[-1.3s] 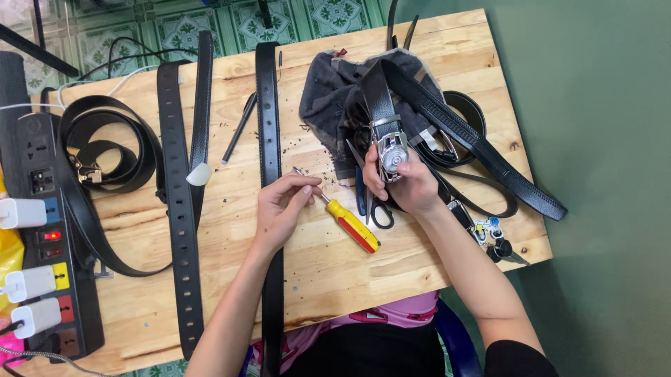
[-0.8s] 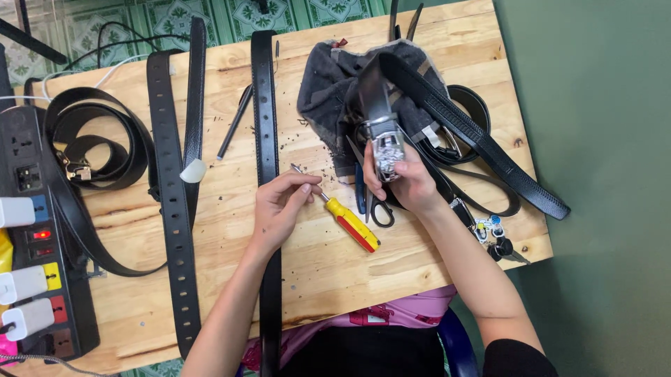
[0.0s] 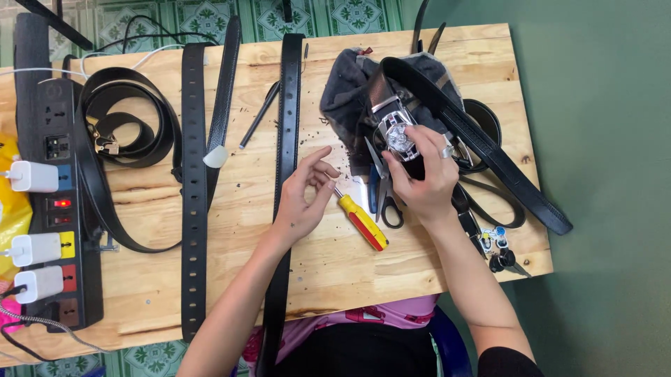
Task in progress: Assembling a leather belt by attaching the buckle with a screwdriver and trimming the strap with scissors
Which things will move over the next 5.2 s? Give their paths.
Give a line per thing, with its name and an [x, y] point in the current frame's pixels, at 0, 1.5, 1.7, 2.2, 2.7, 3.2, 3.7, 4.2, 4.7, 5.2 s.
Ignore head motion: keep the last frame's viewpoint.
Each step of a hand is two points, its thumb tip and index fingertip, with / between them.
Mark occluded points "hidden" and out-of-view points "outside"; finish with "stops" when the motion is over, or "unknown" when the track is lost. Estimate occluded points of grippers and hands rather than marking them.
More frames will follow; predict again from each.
black belt with silver buckle: [432, 103] [444, 106] [440, 107] [438, 106] [447, 107] [446, 107] [444, 107] [448, 110] stops
left hand: [329, 180]/[328, 147] [330, 181]/[337, 154] [331, 182]/[338, 156] [331, 181]/[339, 156] [332, 182]/[339, 156] [332, 182]/[339, 156] [333, 183]/[340, 157] [333, 182]/[341, 157] [332, 182]/[341, 158] [332, 182]/[337, 153]
right hand: [381, 150]/[407, 132] [384, 149]/[391, 148] [378, 152]/[389, 155] [385, 150]/[407, 159] [389, 144]/[413, 136] [390, 147]/[420, 168] [391, 146]/[410, 143] [394, 148]/[417, 162] [392, 149]/[414, 143] [398, 149]/[448, 174]

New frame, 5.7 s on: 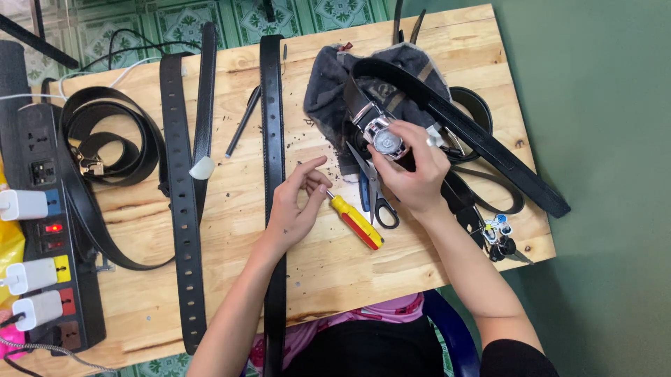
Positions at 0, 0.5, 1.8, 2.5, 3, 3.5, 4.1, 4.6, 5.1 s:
right hand: [371, 140]/[390, 131] [371, 143]/[384, 135] [377, 142]/[414, 166] [378, 134]/[398, 120] [383, 135]/[422, 168] [383, 135]/[420, 168] [381, 137]/[402, 124] [384, 138]/[411, 159] [383, 139]/[414, 171]

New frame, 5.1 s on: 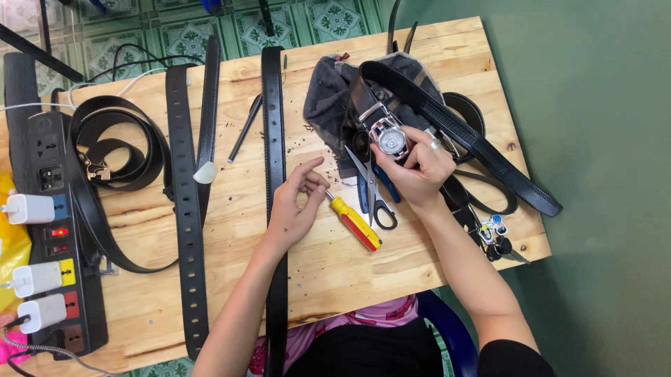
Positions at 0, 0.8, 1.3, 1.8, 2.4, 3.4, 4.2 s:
black belt with silver buckle: [424, 105] [464, 81] [448, 135] [420, 137] [439, 102] [428, 110] [428, 110]
black leather strap with punched holes: [275, 182] [275, 182] [275, 182] [275, 182] [275, 182] [283, 208] [271, 208]
left hand: [320, 187]/[322, 159] [315, 189]/[319, 160] [317, 188]/[321, 162] [317, 190]/[321, 163] [295, 190]/[304, 178] [283, 186]/[247, 150] [247, 157]/[257, 167]
right hand: [379, 141]/[409, 172] outside [559, 44]/[503, 50] [547, 48]/[486, 51] [490, 51]/[514, 40] [324, 207]/[328, 203] [341, 188]/[347, 168]

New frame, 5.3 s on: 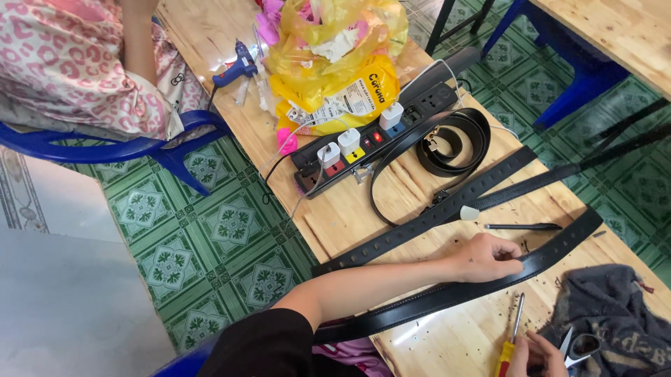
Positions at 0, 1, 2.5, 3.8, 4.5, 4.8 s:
black leather strap with punched holes: [472, 290] [458, 292] [458, 294] [474, 293] [486, 306] [477, 305]
black-handled scissors: [568, 354] [568, 354] [568, 354] outside [571, 354] [563, 348]
left hand: [517, 266]/[509, 272] [522, 277]/[527, 278] [522, 280]/[527, 280] [539, 291]/[553, 282] [539, 317]/[558, 315] [539, 314]/[555, 313]
right hand: [522, 336]/[528, 332] [533, 349]/[553, 339] [544, 342]/[547, 339] [579, 367]/[596, 370] [577, 366]/[575, 363] [572, 365]/[570, 358]

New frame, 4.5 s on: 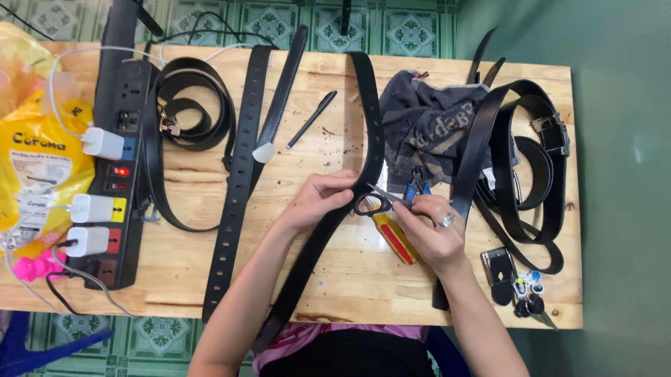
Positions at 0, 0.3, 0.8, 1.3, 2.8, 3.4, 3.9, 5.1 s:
black leather strap with punched holes: [341, 209] [334, 216] [319, 223] [305, 225] [309, 219] [314, 214] [316, 210] [308, 212]
black-handled scissors: [390, 201] [384, 201] [381, 192] [368, 179] [361, 165] [357, 166] [366, 149] [373, 183]
left hand: [356, 194]/[366, 179] [355, 191]/[364, 178] [346, 177]/[360, 172] [338, 172]/[350, 167] [313, 160]/[336, 150] [334, 191]/[341, 146] [333, 190]/[343, 145] [329, 181]/[342, 151]
right hand: [398, 206]/[394, 206] [397, 207]/[390, 205] [390, 202]/[386, 193] [372, 181]/[373, 180] [362, 172]/[360, 169] [370, 166]/[363, 160] [386, 154]/[389, 148] [390, 187]/[377, 183]

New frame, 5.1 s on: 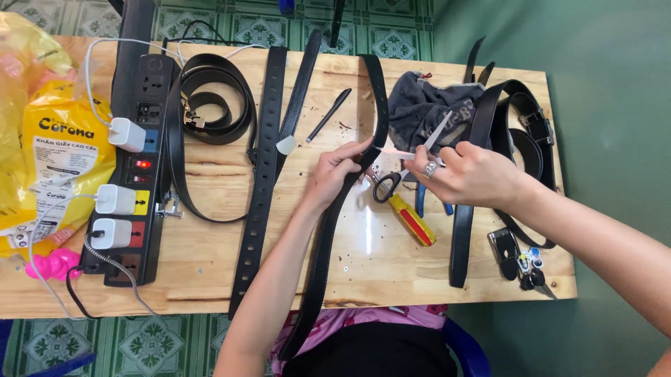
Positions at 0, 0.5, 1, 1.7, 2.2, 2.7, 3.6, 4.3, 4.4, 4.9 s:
black-handled scissors: [413, 162] [404, 151] [408, 151] [403, 147] [403, 150] [401, 151] [399, 145] stops
left hand: [359, 168]/[372, 139] [354, 161]/[369, 140] [354, 162]/[367, 136] [353, 163]/[365, 137] [353, 161]/[364, 135] [351, 161]/[363, 135] [354, 155]/[363, 127] [357, 149]/[360, 123] stops
right hand: [429, 165]/[417, 162] [417, 157]/[407, 154] [411, 167]/[411, 145] [413, 159]/[404, 148] [411, 159]/[405, 141] [404, 161]/[401, 141] [403, 160]/[403, 131] [450, 164]/[431, 152] [454, 163]/[442, 162] [440, 168]/[434, 162]

